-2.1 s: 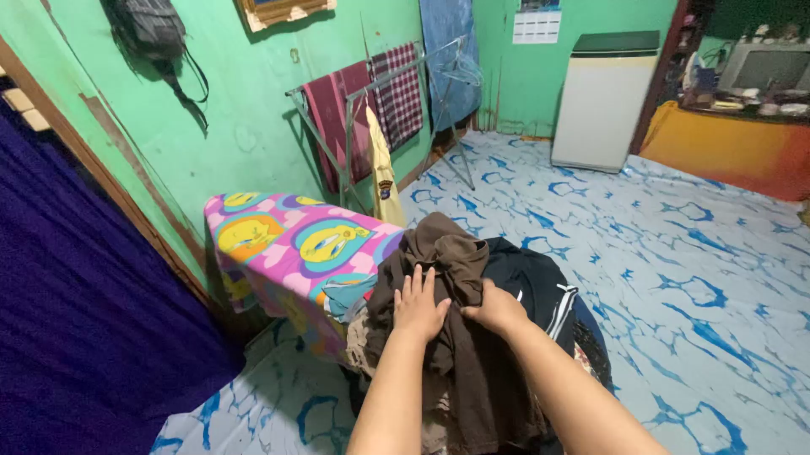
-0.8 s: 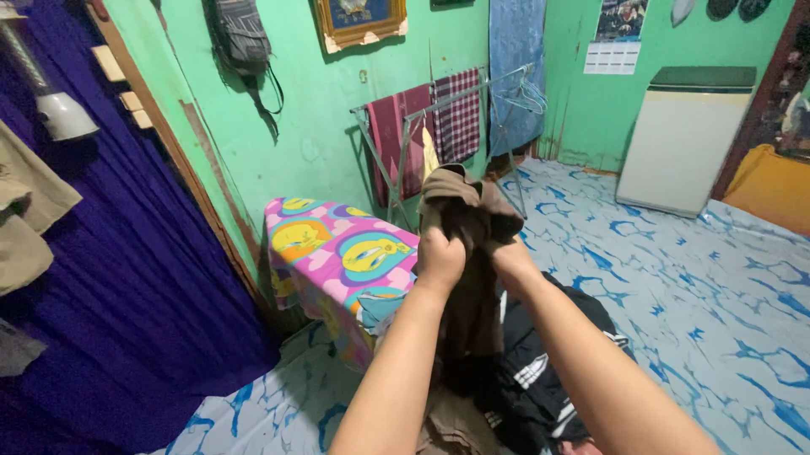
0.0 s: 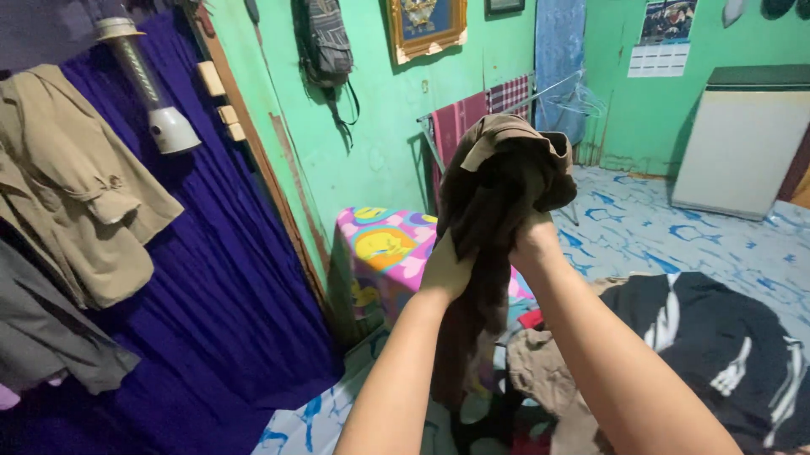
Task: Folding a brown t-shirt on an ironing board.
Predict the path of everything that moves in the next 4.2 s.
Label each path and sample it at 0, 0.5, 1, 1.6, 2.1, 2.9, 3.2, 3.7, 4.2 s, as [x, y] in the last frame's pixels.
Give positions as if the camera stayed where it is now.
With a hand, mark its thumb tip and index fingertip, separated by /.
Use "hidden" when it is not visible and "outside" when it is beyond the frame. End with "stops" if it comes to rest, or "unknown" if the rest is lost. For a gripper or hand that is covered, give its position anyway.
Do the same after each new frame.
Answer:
brown t-shirt: [491, 215] [415, 202] [411, 166] [408, 179] [407, 206] [414, 205] [407, 188] [398, 220] [395, 238]
left hand: [475, 249]/[459, 223] [390, 231]/[376, 205] [385, 196]/[377, 176] [377, 180]/[384, 164] [392, 180]/[396, 179] [390, 178]/[392, 168] [378, 156]/[382, 143] [373, 183]/[381, 176] [379, 206]/[387, 192]
right hand: [513, 191]/[501, 179] [430, 176]/[424, 166] [425, 153]/[414, 149] [426, 175]/[426, 168] [448, 184]/[448, 184] [468, 181]/[473, 177] [474, 166]/[475, 164] [470, 202]/[470, 205] [457, 231]/[473, 227]

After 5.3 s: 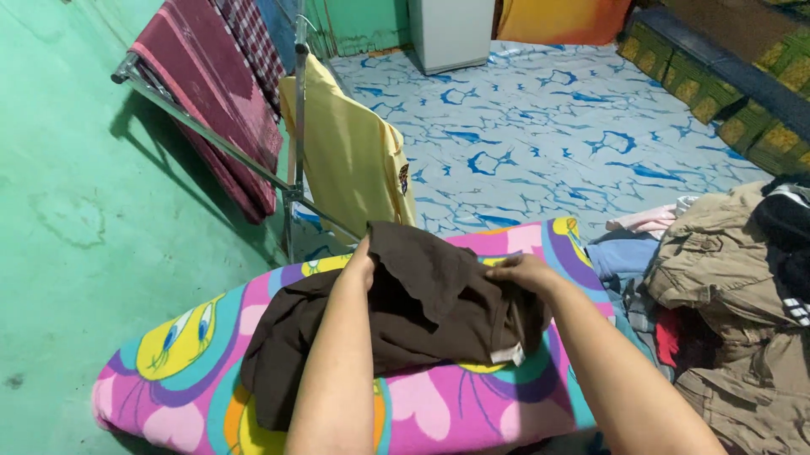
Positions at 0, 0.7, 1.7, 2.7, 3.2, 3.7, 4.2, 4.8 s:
brown t-shirt: [411, 310] [413, 307] [406, 287] [420, 307] [425, 292] [383, 162] [398, 179] [399, 281]
left hand: [377, 227]/[383, 235] [362, 279]/[350, 262] [291, 273]/[298, 270] [310, 298]/[294, 303] [292, 257]/[294, 265] [132, 78]/[151, 78] [138, 110]/[150, 107] [162, 214]/[169, 221]
right hand: [490, 276]/[496, 275] [505, 244]/[497, 244] [507, 221]/[499, 219] [513, 257]/[514, 257] [530, 232]/[528, 223] [579, 66]/[585, 45] [589, 64]/[601, 44] [593, 227]/[597, 221]

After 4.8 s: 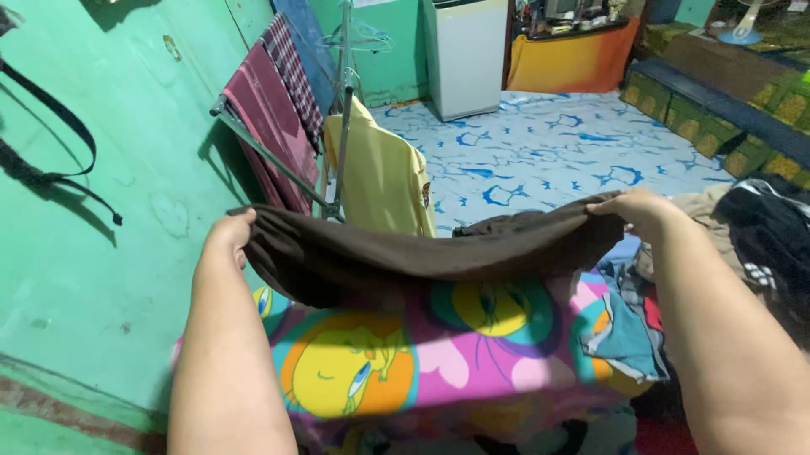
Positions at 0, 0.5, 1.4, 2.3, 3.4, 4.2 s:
brown t-shirt: [430, 255] [441, 280] [422, 271] [420, 294] [422, 299] [412, 298]
left hand: [252, 201]/[252, 210] [276, 285]/[279, 294] [257, 293]/[236, 289] [494, 284]/[476, 285] [489, 246]/[475, 243] [521, 258]/[511, 245]
right hand: [588, 208]/[593, 206] [602, 238]/[607, 244] [597, 251]/[596, 247] [595, 287]/[606, 297] [549, 263]/[560, 256] [555, 282]/[558, 278]

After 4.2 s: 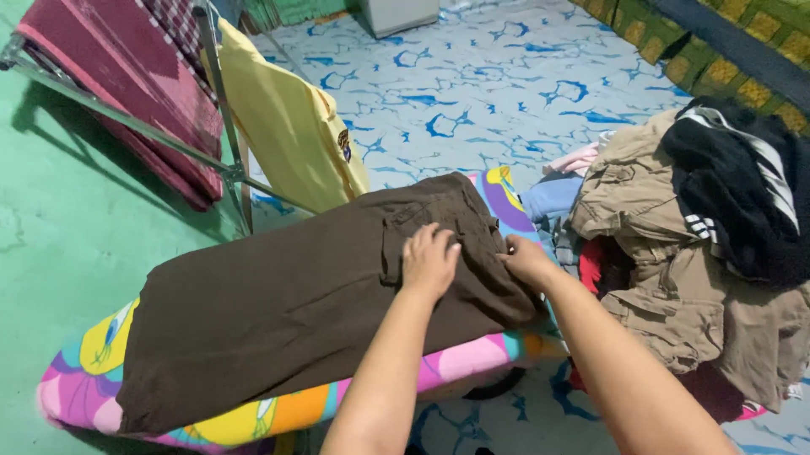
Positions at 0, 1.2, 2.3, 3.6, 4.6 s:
brown t-shirt: [335, 297] [334, 301] [331, 323] [347, 338] [312, 317]
left hand: [454, 243]/[443, 227] [458, 219]/[451, 202] [473, 349]/[461, 307] [342, 367]/[339, 362] [167, 382]/[162, 376]
right hand: [494, 260]/[498, 253] [489, 188]/[492, 181] [537, 314]/[539, 319] [378, 374]/[375, 360] [192, 374]/[203, 351]

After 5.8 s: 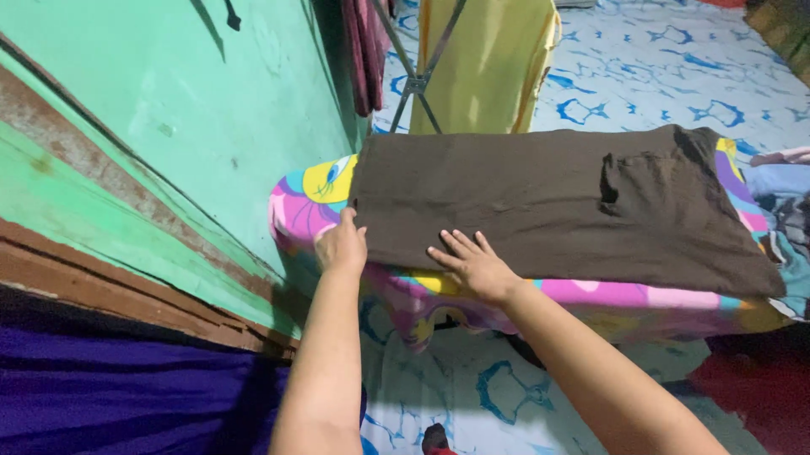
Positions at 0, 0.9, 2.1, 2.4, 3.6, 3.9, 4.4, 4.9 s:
brown t-shirt: [544, 209] [554, 210] [558, 209] [553, 216] [562, 220] [562, 233] [567, 249] [567, 245]
left hand: [363, 229]/[350, 214] [534, 271]/[518, 225] [536, 253]/[525, 223] [537, 260]/[525, 229] [506, 298]/[499, 285] [472, 305]/[470, 304] [463, 303]/[464, 299] [423, 284]/[419, 278]
right hand: [452, 274]/[433, 247] [584, 288]/[571, 245] [576, 257]/[580, 206] [578, 260]/[585, 243] [651, 285]/[650, 286] [669, 317]/[668, 322] [677, 354]/[666, 332] [685, 318]/[696, 272]

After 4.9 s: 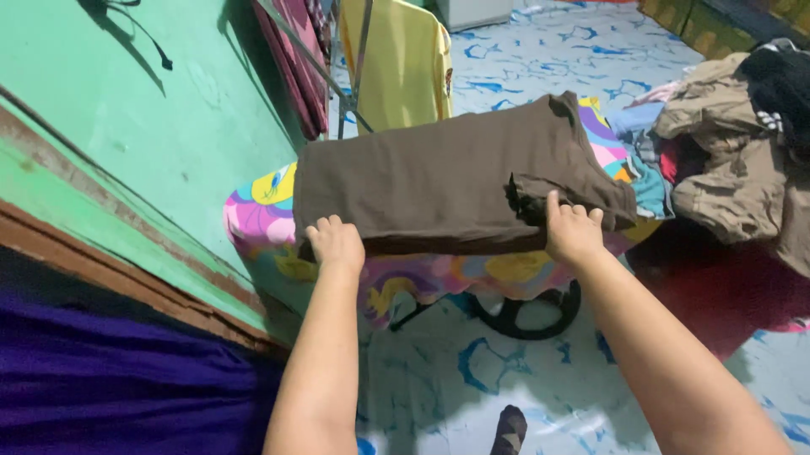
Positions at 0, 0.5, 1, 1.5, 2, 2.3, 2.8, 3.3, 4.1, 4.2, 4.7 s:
left hand: [346, 237]/[344, 235] [348, 209]/[347, 209] [342, 201]/[341, 202] [507, 209]/[486, 178] [502, 216]/[502, 201] [505, 231]/[505, 226] [531, 175]/[510, 168] [536, 164]/[511, 169] [511, 147]/[496, 148] [511, 154]/[494, 152] [456, 201]/[442, 190]
right hand: [561, 225]/[561, 186] [552, 194]/[546, 191] [569, 164]/[589, 150] [586, 181]/[599, 190] [610, 185]/[607, 188] [624, 222]/[627, 217] [617, 195]/[625, 195] [597, 153]/[603, 155] [533, 162]/[558, 133] [531, 168]/[550, 143] [490, 200]/[500, 167]

